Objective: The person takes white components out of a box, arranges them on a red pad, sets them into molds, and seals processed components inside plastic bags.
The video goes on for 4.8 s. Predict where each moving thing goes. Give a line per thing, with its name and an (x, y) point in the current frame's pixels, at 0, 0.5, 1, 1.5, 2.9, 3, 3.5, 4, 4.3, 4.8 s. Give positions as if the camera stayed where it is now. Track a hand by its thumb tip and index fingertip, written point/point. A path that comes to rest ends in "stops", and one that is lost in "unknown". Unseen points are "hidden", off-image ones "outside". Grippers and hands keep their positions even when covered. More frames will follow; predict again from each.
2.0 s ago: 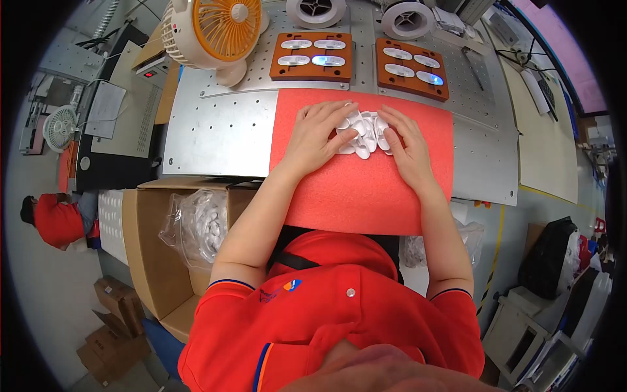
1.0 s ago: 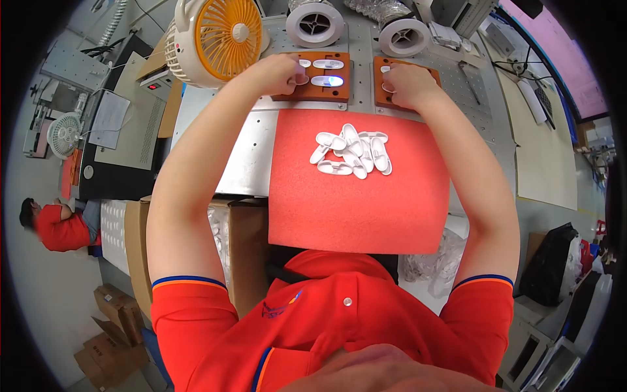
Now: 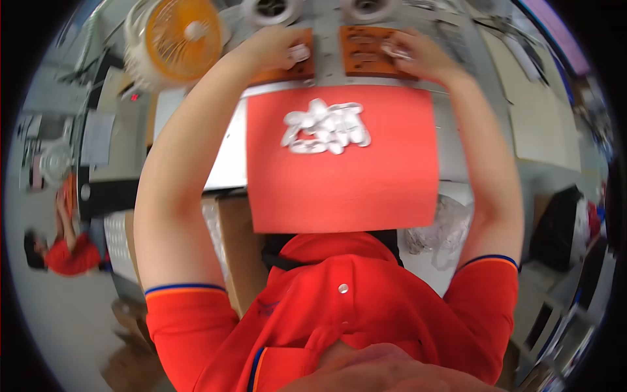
handful of white oval components: (298, 53) (396, 83) (402, 93) (409, 89) (481, 155) (501, 202) hidden hidden hidden hidden
handful of white oval components: (396, 50) (463, 60) (454, 111) (421, 94) (495, 173) (509, 220) hidden hidden hidden hidden
white oval component: hidden (424, 116) (424, 116) (424, 116) (424, 116) (424, 116) (424, 116) (410, 115) (496, 222) hidden
left hand: (292, 61)/(303, 41) (408, 78)/(395, 64) (406, 103)/(406, 84) (414, 101)/(408, 83) (487, 182)/(484, 151) (496, 225)/(501, 199) (442, 272)/(458, 258) (408, 268)/(421, 265) (338, 213)/(350, 207) (448, 255)/(426, 235)
right hand: (400, 58)/(393, 47) (439, 47)/(442, 51) (462, 100)/(453, 96) (422, 82)/(419, 73) (490, 161)/(481, 146) (508, 209)/(503, 196) (482, 232)/(486, 226) (426, 111)/(408, 99) (488, 218)/(501, 217) (471, 232)/(477, 231)

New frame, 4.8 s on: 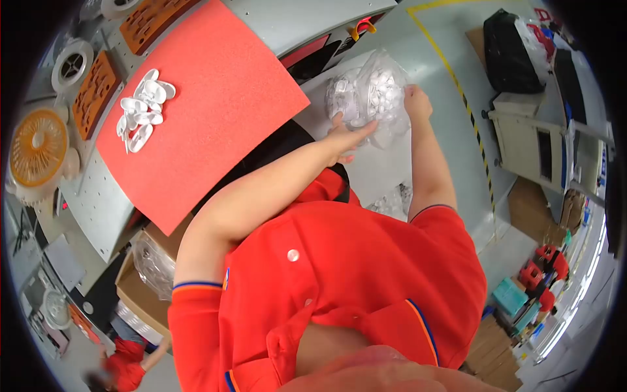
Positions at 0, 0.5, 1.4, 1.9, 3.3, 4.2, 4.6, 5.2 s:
white oval component: hidden hidden hidden hidden (129, 117) (128, 120) (83, 114) (84, 118)
white oval component: hidden hidden hidden hidden (152, 17) outside stops
white oval component: hidden hidden hidden hidden (109, 55) (133, 22) stops
white oval component: hidden hidden hidden hidden (142, 88) (136, 89) (132, 33) (142, 28)
clear plastic bag of white components: (372, 98) (370, 96) (354, 104) stops
left hand: (375, 123)/(343, 119) (367, 118)/(352, 127) (330, 132)/(337, 128) (118, 136)/(116, 127) (107, 57)/(109, 59) (118, 134)/(125, 128) (84, 126)/(82, 115) (145, 138)/(132, 145)
right hand: (402, 89)/(410, 85) (403, 79)/(400, 80) (385, 42)/(384, 32) (150, 96)/(152, 82) (123, 32)/(127, 28) (153, 74)/(142, 83) (140, 31)/(129, 35) (183, 59)/(170, 71)

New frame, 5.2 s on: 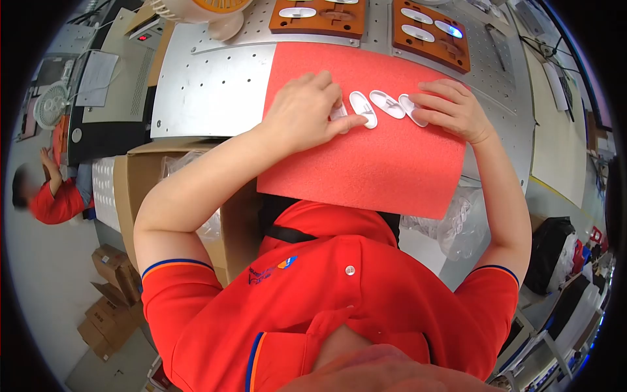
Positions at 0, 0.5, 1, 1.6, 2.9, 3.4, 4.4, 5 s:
white oval component: (338, 111) (348, 18) (344, 16) (339, 15) stops
white oval component: (412, 110) (410, 99) (448, 44) stops
left hand: (354, 120)/(330, 105) (344, 25)/(347, 20) (337, 30)/(341, 21) (335, 34)/(345, 21) (223, 224)/(232, 184) (222, 208)/(223, 188) (228, 191)/(221, 180) (172, 203)/(163, 189)
right hand: (432, 112)/(421, 109) (430, 112)/(418, 105) (454, 55)/(450, 45) (450, 57)/(449, 46) (412, 96)/(402, 86) stops

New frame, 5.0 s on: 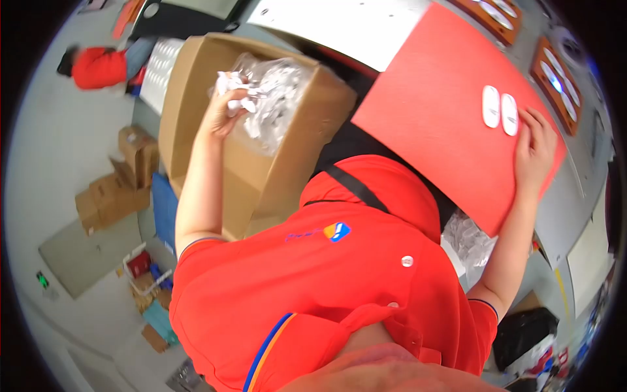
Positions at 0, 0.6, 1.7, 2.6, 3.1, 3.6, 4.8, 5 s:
bunch of white oval components: (235, 93) (518, 117) (503, 103) (502, 99) (498, 99) (500, 100) (490, 92) (490, 92)
left hand: (243, 92)/(239, 76) (506, 122)/(525, 110) (491, 118)/(519, 100) (494, 115)/(516, 90) (494, 116)/(518, 90) (502, 100)/(513, 76) (477, 27)/(478, 28) (473, 24)/(474, 25)
right hand: (527, 123)/(523, 110) (506, 140)/(547, 111) (503, 113)/(529, 84) (518, 106)/(523, 87) (527, 110)/(524, 92) (536, 112)/(532, 99) (516, 69)/(515, 60) (498, 32)/(498, 30)

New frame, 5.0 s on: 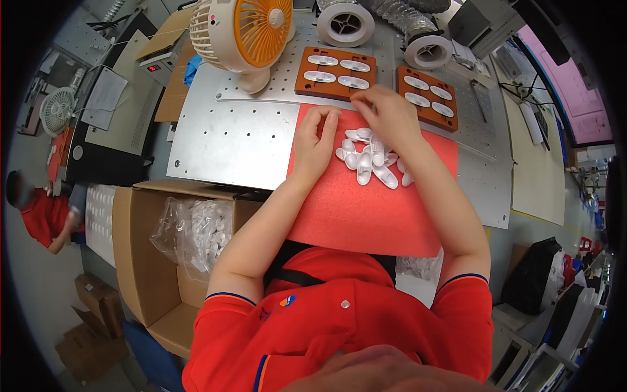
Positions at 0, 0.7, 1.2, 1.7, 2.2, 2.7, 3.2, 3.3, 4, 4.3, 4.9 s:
white oval component: (354, 82) (350, 82) (308, 131) (286, 152) (283, 154) (285, 152) (286, 150) (285, 149) (287, 150) (285, 149) (279, 153)
white oval component: (319, 76) (319, 76) (319, 76) (319, 76) (312, 75) (318, 73) (301, 89) (300, 92) (298, 115) (292, 122) (277, 146)
left hand: (335, 115)/(337, 113) (332, 116)/(327, 99) (314, 136)/(310, 116) (286, 156)/(284, 140) (282, 158)/(285, 144) (284, 156)/(285, 142) (285, 153)/(286, 141) (287, 154)/(287, 141) (286, 154)/(287, 140) (285, 154)/(287, 140) (286, 155)/(283, 137)
right hand: (357, 105)/(357, 102) (358, 85)/(354, 79) (320, 135)/(314, 127) (300, 133)/(293, 126) (316, 80)/(309, 74) (321, 77)/(318, 73) (304, 97)/(298, 90) (305, 100)/(298, 91) (302, 121)/(297, 111) (298, 126)/(290, 117) (294, 148)/(280, 140)

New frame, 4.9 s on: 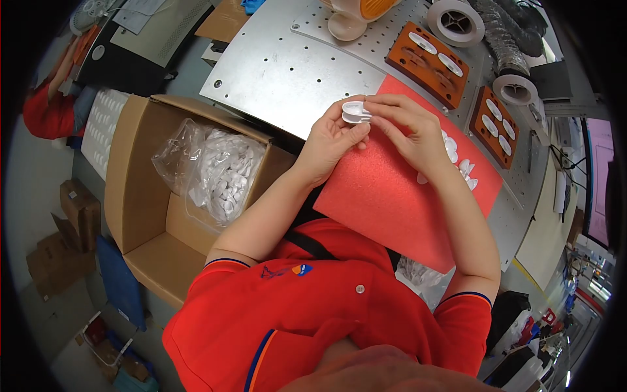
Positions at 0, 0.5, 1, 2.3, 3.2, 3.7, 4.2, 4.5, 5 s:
white oval component: (357, 118) (356, 123) (371, 125) (376, 129) (378, 130) (374, 129) (372, 128) (373, 129) (396, 138)
white oval component: (358, 109) (356, 116) (371, 119) (374, 122) (376, 122) (370, 120) (368, 119) (369, 120) (399, 132)
white oval component: (422, 43) (422, 43) (420, 39) (380, 98) (393, 96) (370, 105) (367, 107) (368, 107) (403, 118)
white oval component: (450, 65) (450, 65) hidden (392, 106) (376, 112) (369, 113) (367, 113) (368, 113) (400, 126)
left hand: (368, 124)/(365, 102) (368, 122)/(366, 108) (376, 128)/(374, 118) (378, 134)/(378, 115) (377, 128)/(378, 115) (375, 127)/(377, 119) (375, 127)/(372, 107) (376, 128)/(373, 109) (405, 126)/(401, 107)
right hand: (379, 120)/(369, 105) (384, 120)/(373, 107) (422, 43)/(421, 37) (392, 116)/(381, 98) (395, 105)/(390, 93) (381, 115)/(373, 99) (383, 118)/(372, 100) (386, 116)/(374, 102) (437, 123)/(431, 109)

